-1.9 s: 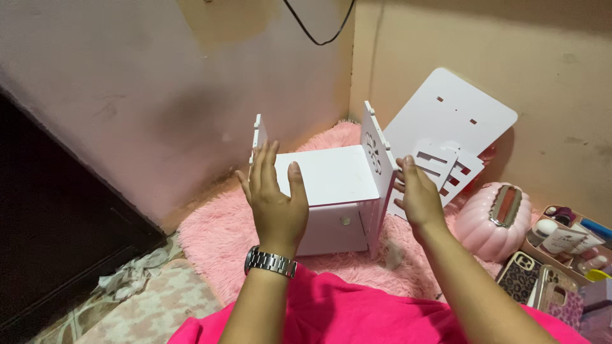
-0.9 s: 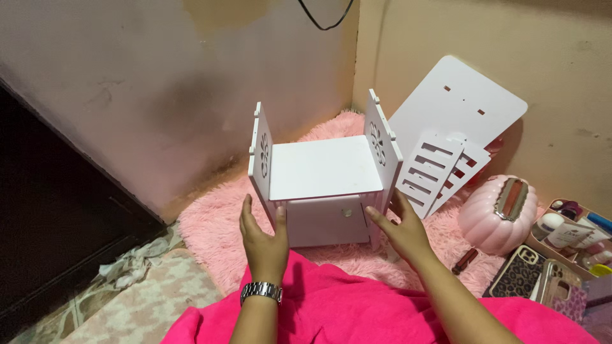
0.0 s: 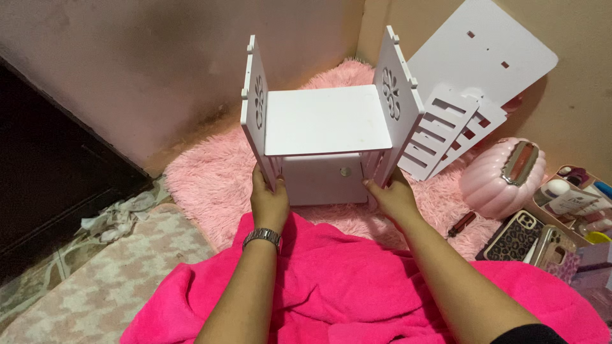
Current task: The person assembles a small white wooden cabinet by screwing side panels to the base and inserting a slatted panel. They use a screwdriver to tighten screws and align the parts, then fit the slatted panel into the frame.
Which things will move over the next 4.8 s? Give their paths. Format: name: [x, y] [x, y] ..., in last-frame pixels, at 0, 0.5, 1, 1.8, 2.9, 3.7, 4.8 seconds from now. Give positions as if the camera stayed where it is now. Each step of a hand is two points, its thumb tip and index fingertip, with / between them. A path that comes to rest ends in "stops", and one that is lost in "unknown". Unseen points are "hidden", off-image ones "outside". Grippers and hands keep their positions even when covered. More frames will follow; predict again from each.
left hand: [280, 178]/[262, 158] [277, 176]/[269, 162] [275, 173]/[270, 163] [274, 171]/[268, 154] [352, 168]/[337, 152] [419, 158]/[421, 156] [393, 154]/[400, 158]
right hand: [366, 183]/[375, 178] [376, 178]/[381, 170] [379, 179]/[382, 181] [376, 176]/[383, 171] [395, 180]/[407, 148] [464, 154]/[460, 145] [434, 156]/[437, 149]

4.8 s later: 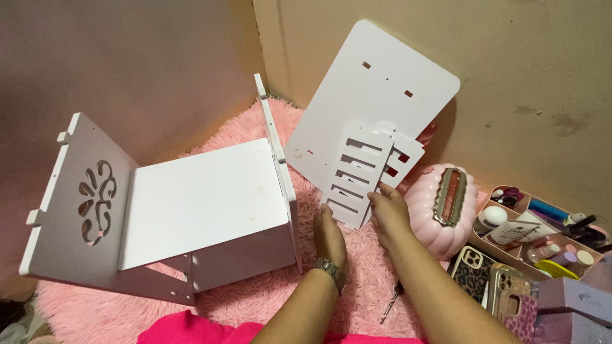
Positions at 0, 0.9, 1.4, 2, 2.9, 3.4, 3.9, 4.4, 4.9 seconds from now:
white slatted panel: [357, 176] [353, 188] [361, 193] [373, 233] [376, 289] [324, 299] [290, 318] [288, 318] [253, 319]
left hand: [323, 206]/[334, 204] [327, 214]/[342, 213] [341, 235]/[337, 227] [356, 258]/[353, 243] [305, 263]/[309, 260] [220, 284]/[241, 266] [189, 296]/[216, 277] [202, 293]/[211, 280] [182, 302]/[200, 292]
right hand: [370, 196]/[374, 184] [359, 191]/[354, 196] [373, 194]/[370, 198] [393, 219]/[392, 211] [391, 280]/[382, 266] [331, 286]/[326, 276] [307, 285]/[303, 282] [303, 285]/[300, 274] [324, 272]/[317, 255]

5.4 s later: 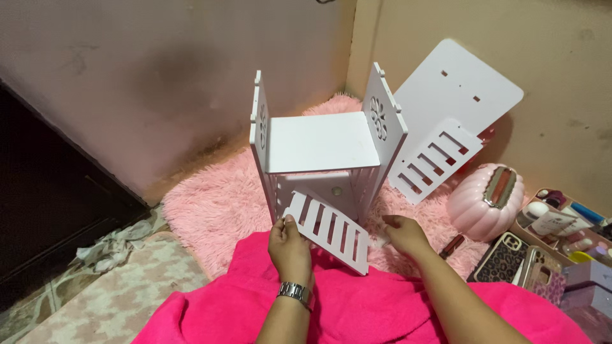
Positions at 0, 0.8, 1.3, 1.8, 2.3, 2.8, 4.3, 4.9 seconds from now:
crumpled white wipe: [382, 234] [381, 229] [366, 233] [332, 224] [330, 222] [317, 223] [323, 219] [328, 200]
left hand: [288, 217]/[292, 214] [297, 221]/[297, 217] [300, 224]/[298, 217] [314, 231]/[311, 219] [322, 234]/[321, 219] [318, 232]/[313, 215] [314, 234]/[312, 217] [318, 237]/[315, 217]
right hand: [385, 226]/[383, 216] [387, 233]/[385, 229] [372, 226]/[371, 220] [341, 224]/[338, 208] [331, 233]/[329, 209] [327, 242]/[319, 215] [321, 249]/[315, 215] [331, 235]/[322, 194]

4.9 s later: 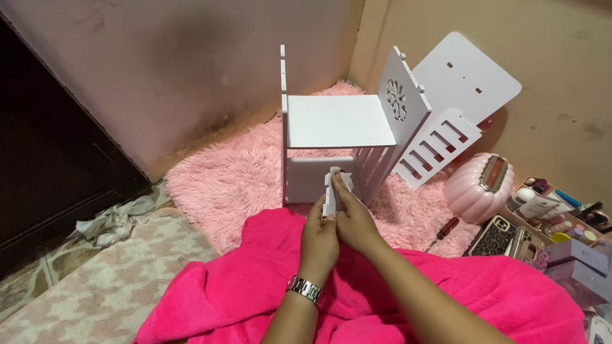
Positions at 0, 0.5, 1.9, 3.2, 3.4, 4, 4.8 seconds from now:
white slatted panel: [335, 199] [343, 205] [334, 208] [333, 208] [333, 209] [336, 215] [336, 214]
crumpled white wipe: [341, 179] [336, 189] [328, 197] [336, 190] [337, 190] [347, 201] [344, 203]
left hand: [330, 214]/[327, 196] [326, 214]/[325, 194] [321, 210]/[318, 195] [318, 216]/[318, 200] stops
right hand: [342, 212]/[334, 174] [340, 233]/[328, 193] [340, 232]/[326, 203] [339, 223]/[327, 189] [340, 221]/[328, 187] [352, 227]/[348, 204] [347, 227]/[340, 207]

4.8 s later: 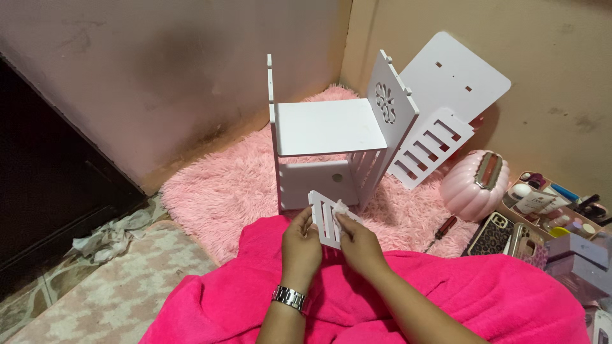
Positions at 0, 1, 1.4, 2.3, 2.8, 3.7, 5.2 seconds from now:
crumpled white wipe: [340, 209] [334, 218] [331, 216] [328, 212] [326, 209] hidden hidden
right hand: [344, 234]/[337, 214] [343, 209]/[336, 203] [341, 216]/[339, 206] [337, 249]/[326, 221] [333, 229]/[325, 204] [331, 225]/[328, 206] [352, 222]/[348, 208]

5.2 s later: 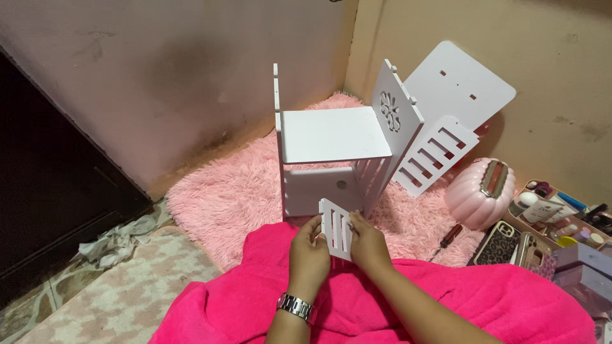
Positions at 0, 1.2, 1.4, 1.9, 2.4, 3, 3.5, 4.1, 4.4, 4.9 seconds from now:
right hand: [354, 227]/[350, 213] [364, 235]/[359, 220] [360, 228]/[355, 214] [350, 223]/[343, 208] [360, 233]/[356, 218] [337, 222]/[332, 206] [360, 230]/[353, 217] [361, 234]/[356, 224] [359, 226]/[353, 215] [356, 241]/[350, 230]

